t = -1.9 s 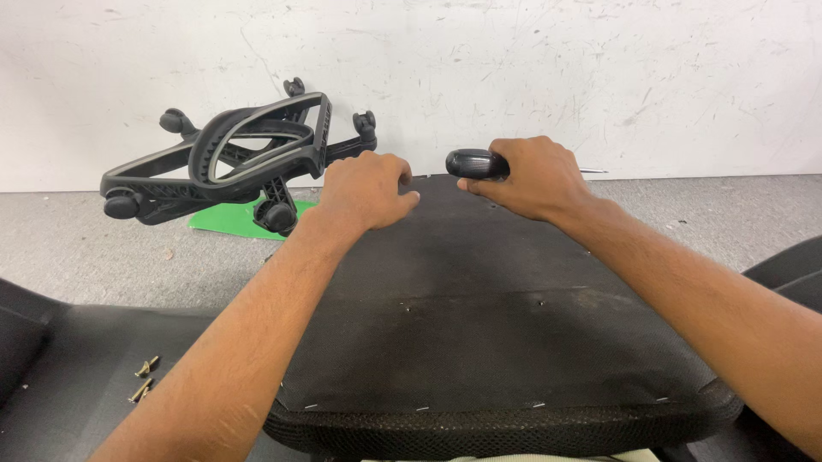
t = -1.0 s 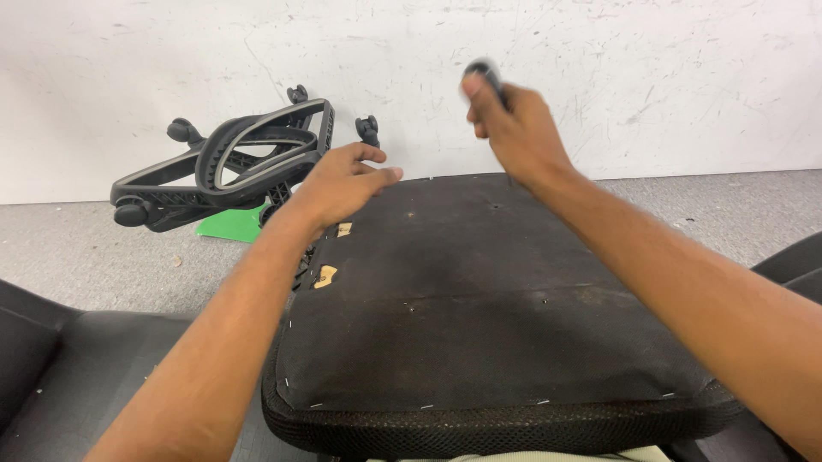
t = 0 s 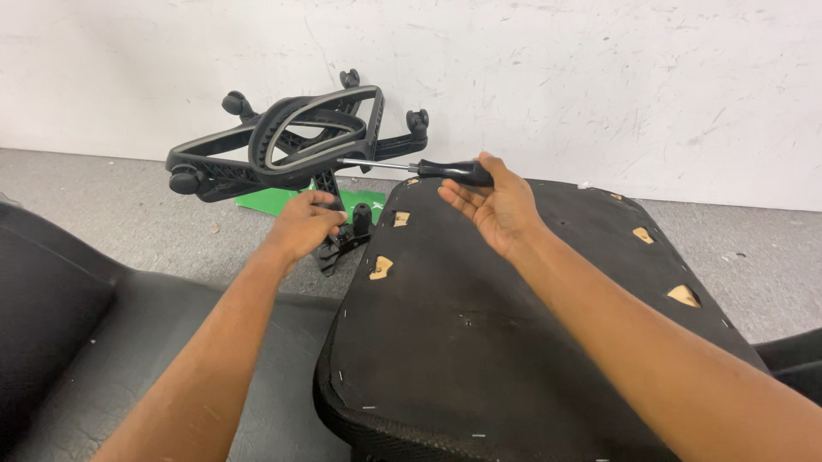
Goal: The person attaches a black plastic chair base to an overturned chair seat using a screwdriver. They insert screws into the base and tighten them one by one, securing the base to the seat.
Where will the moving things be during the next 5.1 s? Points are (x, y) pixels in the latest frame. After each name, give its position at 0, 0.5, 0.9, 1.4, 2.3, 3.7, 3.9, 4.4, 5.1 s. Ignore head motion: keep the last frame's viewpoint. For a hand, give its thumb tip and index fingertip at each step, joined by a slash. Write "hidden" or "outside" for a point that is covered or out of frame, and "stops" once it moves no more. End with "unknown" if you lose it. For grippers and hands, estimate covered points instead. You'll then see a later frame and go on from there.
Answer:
black-handled screwdriver: (430, 168) (434, 180) (441, 176) (440, 173) (444, 182) (495, 168) (495, 169) (503, 159) (453, 183)
black plastic armrest with lattice bracket: (315, 132) (344, 107) (344, 115) (331, 117) (402, 89) (382, 194) (383, 203) (402, 207) (414, 204)
left hand: (341, 218)/(329, 201) (331, 183)/(324, 149) (336, 184)/(328, 156) (339, 175)/(333, 153) (341, 123)/(338, 109) (329, 243)/(327, 239) (326, 248)/(329, 240) (338, 255)/(335, 232) (378, 209)/(378, 169)
right hand: (487, 153)/(472, 169) (456, 197)/(450, 188) (463, 197)/(458, 196) (457, 192)/(454, 196) (461, 201)/(457, 210) (522, 201)/(515, 213) (525, 197)/(513, 207) (532, 197)/(514, 205) (489, 219)/(472, 229)

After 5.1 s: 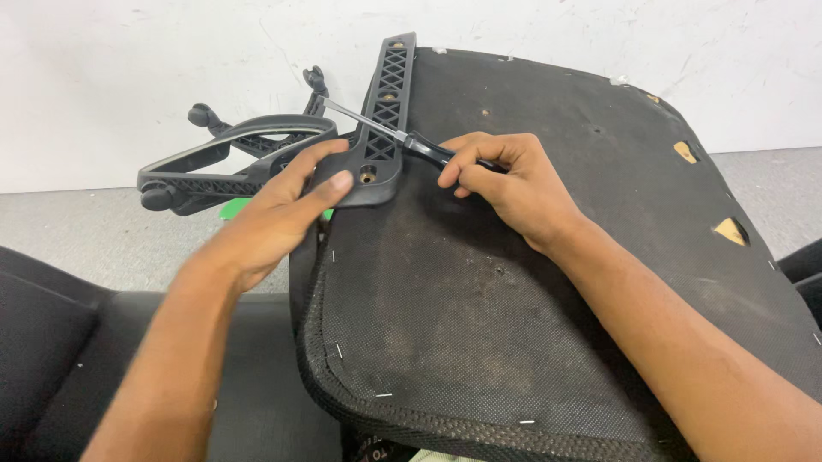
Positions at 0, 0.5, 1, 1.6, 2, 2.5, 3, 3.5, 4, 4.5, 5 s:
black-handled screwdriver: (416, 145) (410, 147) (412, 147) (410, 150) (411, 151) (414, 148) (413, 149) (413, 152) (415, 150) (417, 123) (382, 122)
black plastic armrest with lattice bracket: (370, 159) (372, 162) (370, 162) (366, 170) (355, 180) (371, 172) (371, 180) (371, 178) (372, 171) (370, 166) (361, 160)
left hand: (348, 184)/(346, 149) (376, 199)/(359, 152) (372, 207)/(356, 155) (364, 214)/(356, 156) (351, 217)/(340, 161) (374, 215)/(357, 154) (369, 221)/(352, 160) (365, 217)/(355, 160) (368, 210)/(359, 153) stops
right hand: (457, 175)/(442, 188) (454, 189)/(439, 196) (460, 190)/(442, 191) (458, 189)/(440, 187) (460, 187)/(442, 187) (463, 182)/(446, 181) (463, 184)/(445, 183) (461, 187)/(443, 186) (460, 192)/(440, 189) (446, 165)/(427, 153) (404, 190)/(375, 173)

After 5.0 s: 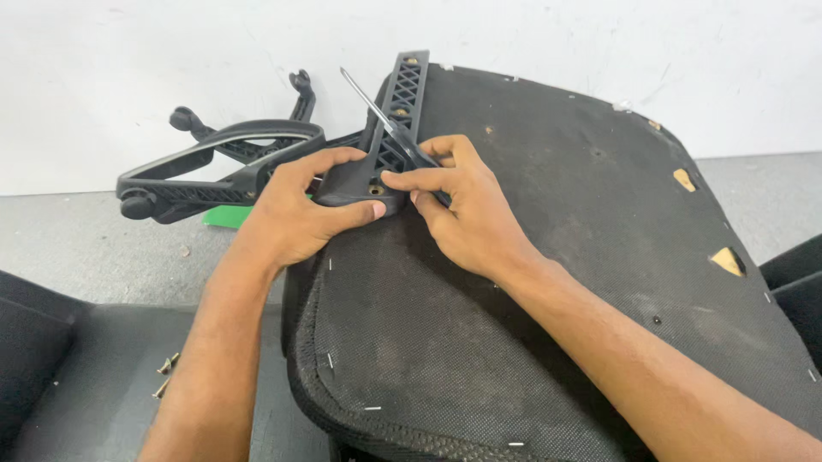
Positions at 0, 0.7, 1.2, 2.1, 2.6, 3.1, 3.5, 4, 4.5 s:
black-handled screwdriver: (398, 135) (402, 164) (399, 163) (401, 159) (399, 161) (407, 162) (405, 162) stops
black plastic armrest with lattice bracket: (378, 169) (369, 196) (366, 195) (367, 191) (368, 194) (380, 193) (377, 194) (375, 194) (370, 191)
short metal screw: hidden hidden (181, 409) (210, 300) (238, 192) (347, 191) (323, 195) (171, 374) hidden
left hand: (380, 216)/(364, 162) (157, 391)/(148, 387) (181, 411)/(161, 408) (195, 370)/(177, 371) (232, 187)/(231, 178) (345, 169)/(341, 168) (328, 181)/(321, 171) (169, 371)/(158, 358) (152, 401)/(150, 399)
right hand: (417, 198)/(391, 182) (418, 220)/(390, 202) (414, 213)/(389, 195) (420, 211)/(393, 193) (418, 214)/(395, 198) (423, 217)/(399, 199) (421, 217)/(398, 199) (422, 215)/(399, 197) (416, 211)/(393, 194)

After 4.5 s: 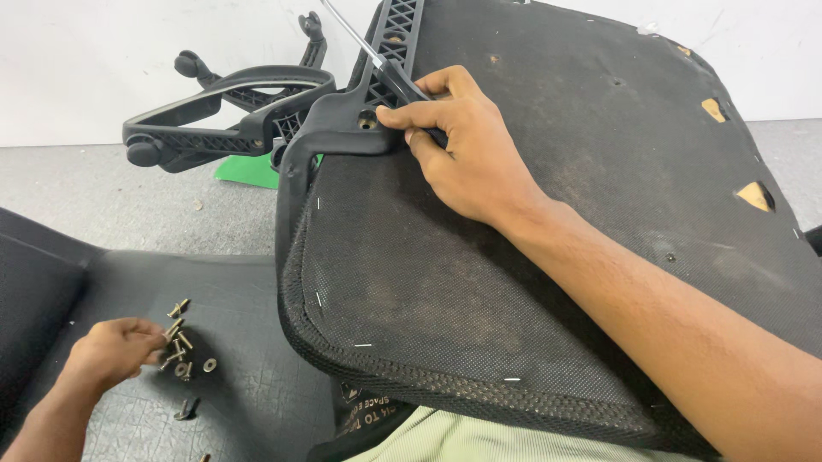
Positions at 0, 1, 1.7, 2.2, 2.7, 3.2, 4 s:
black plastic armrest with lattice bracket: (360, 109) (361, 110) (377, 104) (383, 99) (382, 97) (377, 100) (377, 102)
brass screw: (169, 336) (140, 250) (361, 106) (373, 123) (375, 121) (370, 124) hidden
left hand: (161, 342)/(160, 341) (130, 219)/(140, 222) (361, 78)/(350, 58) (378, 107)/(363, 86) (372, 144)/(368, 115) (361, 124)/(359, 56) (366, 124)/(363, 86)
right hand: (410, 134)/(384, 113) (413, 135)/(385, 113) (413, 131)/(390, 117) (414, 135)/(391, 117) (415, 135)/(395, 118) (416, 136)/(393, 118) (419, 127)/(402, 106)

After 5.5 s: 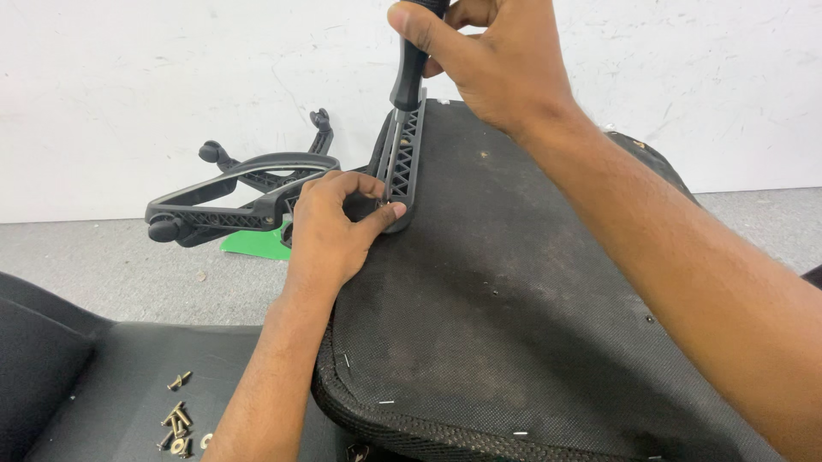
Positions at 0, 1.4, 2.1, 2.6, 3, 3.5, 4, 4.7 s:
black-handled screwdriver: (407, 90) (382, 96) (358, 114) (383, 102) (374, 110) (377, 113) (374, 115) (356, 127)
brass screw: (387, 204) (386, 209) (382, 217) (377, 216) (375, 217) (382, 218) (384, 215) (377, 220)
right hand: (404, 25)/(412, 17) outside/(359, 2) (286, 28)/(308, 1) outside outside outside (355, 44)/outside (336, 37)/outside

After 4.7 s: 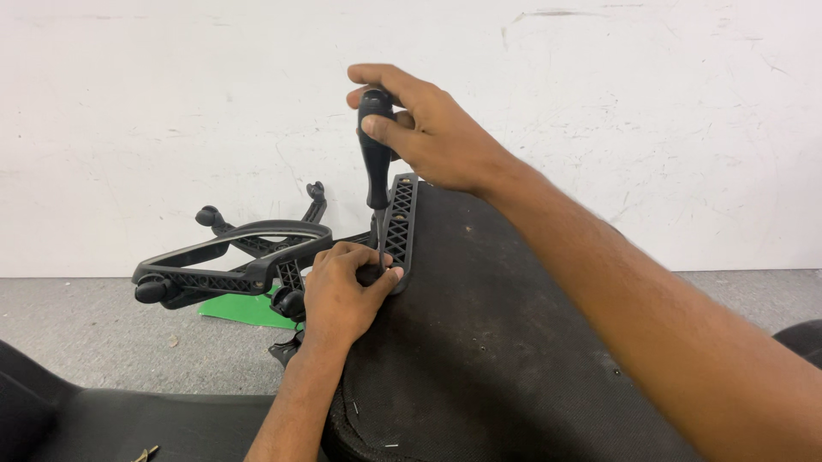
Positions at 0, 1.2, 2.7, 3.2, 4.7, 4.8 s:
black-handled screwdriver: (378, 190) (391, 176) (394, 183) stops
right hand: (371, 123)/(361, 76) (381, 105)/(375, 54) (369, 123)/(369, 89) (374, 125)/(378, 101) (367, 130)/(356, 83) (375, 129)/(368, 89)

